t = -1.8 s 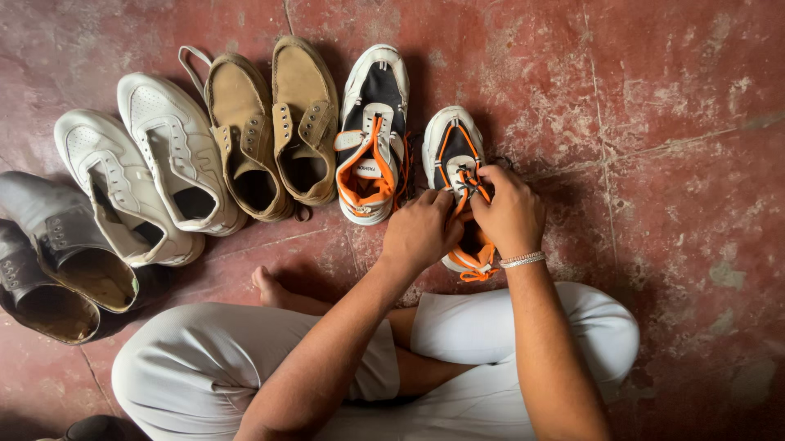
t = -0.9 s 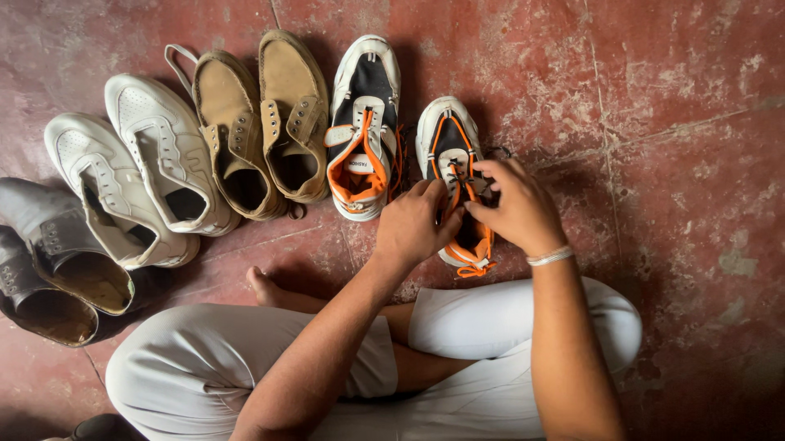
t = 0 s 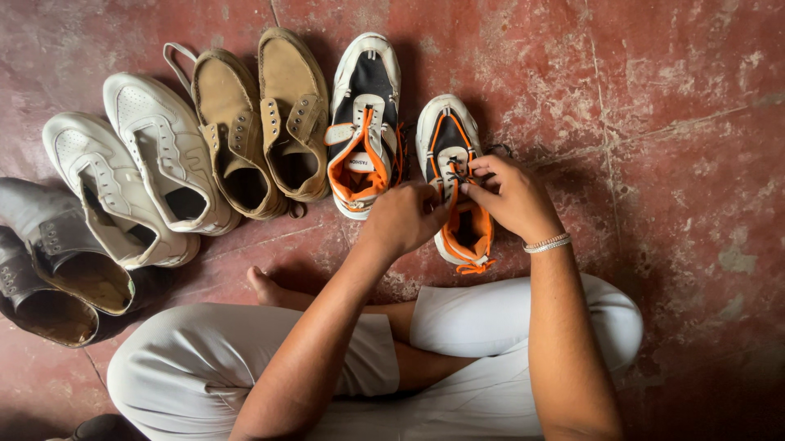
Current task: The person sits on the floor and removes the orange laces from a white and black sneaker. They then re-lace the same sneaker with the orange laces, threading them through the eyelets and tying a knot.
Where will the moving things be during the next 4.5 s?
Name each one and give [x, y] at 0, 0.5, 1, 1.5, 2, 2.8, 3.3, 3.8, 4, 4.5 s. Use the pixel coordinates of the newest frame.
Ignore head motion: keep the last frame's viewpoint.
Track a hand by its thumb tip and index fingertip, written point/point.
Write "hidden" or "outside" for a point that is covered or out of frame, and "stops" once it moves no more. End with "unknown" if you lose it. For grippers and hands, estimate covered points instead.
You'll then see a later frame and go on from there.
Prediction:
black speckled shoelace: [462, 173] [470, 176] [484, 197] [484, 187] [487, 195] [459, 172] [459, 175] [460, 176] [467, 182] [476, 183]
left hand: [447, 209]/[434, 205] [453, 201]/[428, 210] [442, 184]/[429, 177] [466, 201]/[447, 188] [462, 203]/[442, 189] [440, 158]/[431, 175] [425, 148]/[433, 166] [388, 137]/[404, 154] [392, 138]/[404, 154] [430, 155]/[432, 183]
right hand: [466, 187]/[472, 167] [486, 197]/[483, 173] [535, 200]/[496, 207] [543, 172]/[507, 184] [567, 150]/[543, 165] [504, 186]/[496, 168] [488, 198]/[493, 188] [518, 204]/[529, 220] [577, 197]/[575, 218] [768, 189]/[725, 201]

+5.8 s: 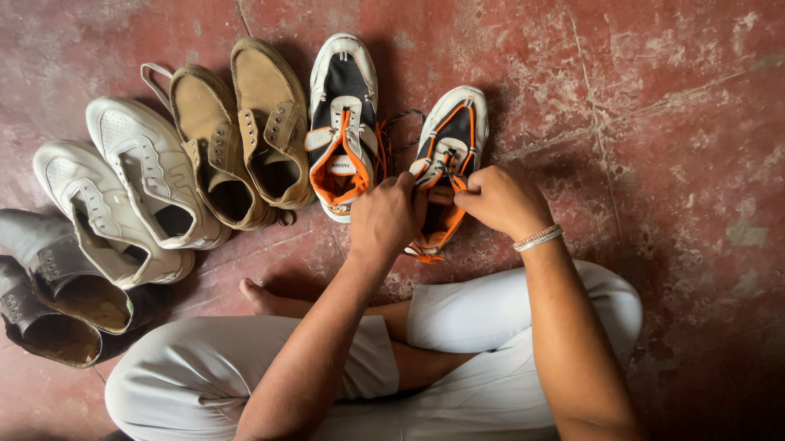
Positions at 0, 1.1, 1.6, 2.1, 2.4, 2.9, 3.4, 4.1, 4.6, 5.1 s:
white, black and orange sneaker with dark lace: [448, 169] [443, 173] [451, 194] [434, 180] [442, 178] [444, 179] [452, 192] stops
black speckled shoelace: [446, 169] [443, 181] [441, 231] [434, 205] [443, 197] [449, 197] [457, 214] [453, 209] [452, 211] [448, 219]
left hand: [424, 188]/[408, 189] [414, 152]/[415, 173] [412, 223]/[406, 215] [416, 209]/[411, 194] [405, 204]/[400, 204] [418, 215]/[409, 209] [409, 200]/[394, 199] [440, 189]/[444, 191] [443, 199]/[444, 199] [450, 223]/[441, 167]
right hand: [459, 198]/[477, 202] [547, 144]/[542, 168] [533, 211]/[532, 212] [470, 195]/[473, 164] [490, 210]/[500, 216] [475, 206]/[481, 199] [513, 208]/[511, 221] [495, 183]/[476, 179] [474, 182]/[485, 174] [465, 186]/[464, 180]

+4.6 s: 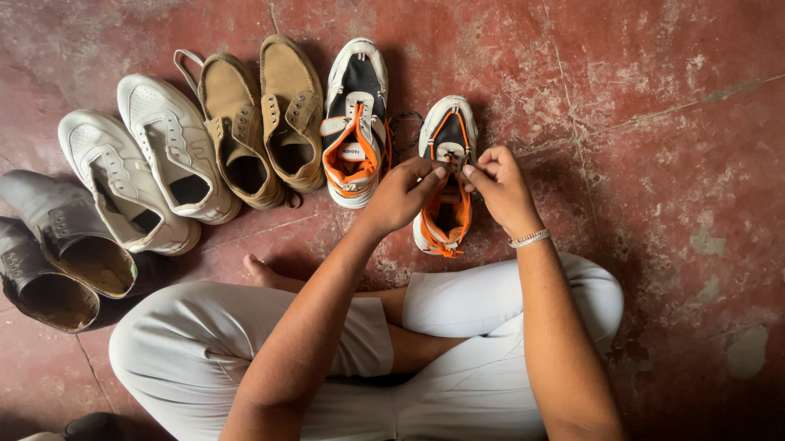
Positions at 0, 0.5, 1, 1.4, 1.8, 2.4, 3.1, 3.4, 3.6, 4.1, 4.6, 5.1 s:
white, black and orange sneaker with dark lace: [445, 175] [447, 174] [447, 172] [447, 172] [447, 171] [447, 169] [454, 180] [451, 183] [467, 190] [493, 124] [516, 90] [516, 90]
orange shoelace: [390, 147] [390, 147] [390, 147] [390, 147] [390, 147] [390, 147] [390, 147] [390, 147] [390, 147] [390, 147] [390, 147] [397, 203]
black speckled shoelace: [454, 165] [450, 173] [447, 174] [450, 172] [449, 171] [446, 168] [468, 185] [508, 104] stops
black speckled shoelace: [406, 124] [406, 124] [406, 124] [406, 124] [406, 124] [406, 124] [406, 124] [406, 124] [406, 124] [406, 124] [406, 124] [411, 166]
left hand: [443, 171]/[443, 177] [447, 197]/[441, 149] [450, 197]/[442, 185] [447, 186]/[446, 183] [448, 183]/[438, 176] [441, 173]/[428, 177] [423, 144]/[406, 148] [433, 190]/[410, 164] [398, 239]/[384, 216] [381, 251]/[368, 234] [375, 220]/[358, 196] [361, 211]/[357, 196]
right hand: [468, 169]/[477, 163] [461, 171]/[460, 166] [454, 194]/[446, 186] [457, 175]/[460, 169] [450, 193]/[456, 191] [446, 188]/[454, 189] [469, 212]/[473, 212] [470, 213]/[491, 206] [453, 232]/[464, 204] [526, 161]/[530, 162] [442, 168]/[443, 166] [411, 201]/[424, 196]

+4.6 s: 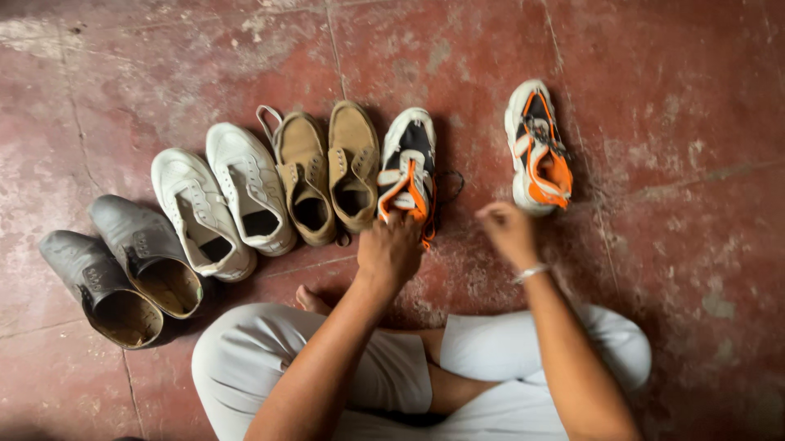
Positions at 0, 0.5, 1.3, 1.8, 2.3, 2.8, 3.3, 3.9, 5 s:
white, black and orange sneaker without lace: [406, 172] [410, 179] [415, 203] [415, 215] [418, 211] [423, 217] stops
orange shoelace: [428, 230] [435, 246] [491, 226] [478, 233] [524, 319] [509, 286] [567, 257] [493, 248] hidden
black speckled shoelace: [450, 186] [451, 203] [519, 214] stops
left hand: [424, 251]/[409, 229] [408, 244]/[405, 230] [430, 264]/[419, 256] [399, 261]/[384, 246] [426, 266]/[422, 239] [480, 295]/[464, 289] [337, 207]/[323, 237] [177, 187]/[197, 198] [300, 190]/[306, 199]
right hand: [479, 212]/[479, 211] [448, 240]/[459, 236] [538, 230]/[549, 226] [450, 270]/[457, 266] [581, 303]/[577, 306] [536, 270]/[534, 288] outside/[769, 295] [760, 313]/[737, 272] unknown

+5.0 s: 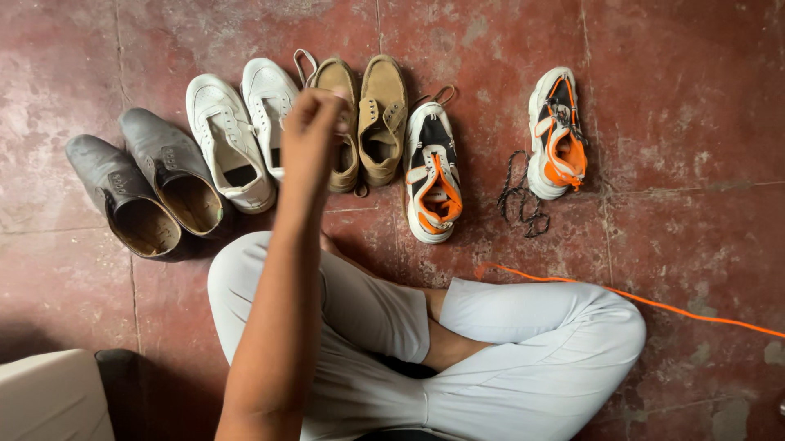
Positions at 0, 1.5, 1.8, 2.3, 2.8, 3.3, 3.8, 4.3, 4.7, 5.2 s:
white, black and orange sneaker without lace: [432, 172] [435, 149] [432, 150] [433, 154] [442, 154] stops
left hand: [344, 94]/[346, 109] [428, 161]/[423, 155] [414, 156]/[421, 147] [422, 158]/[428, 160] [438, 158]/[436, 150] [426, 162]/[429, 156] [427, 164]/[433, 159] stops

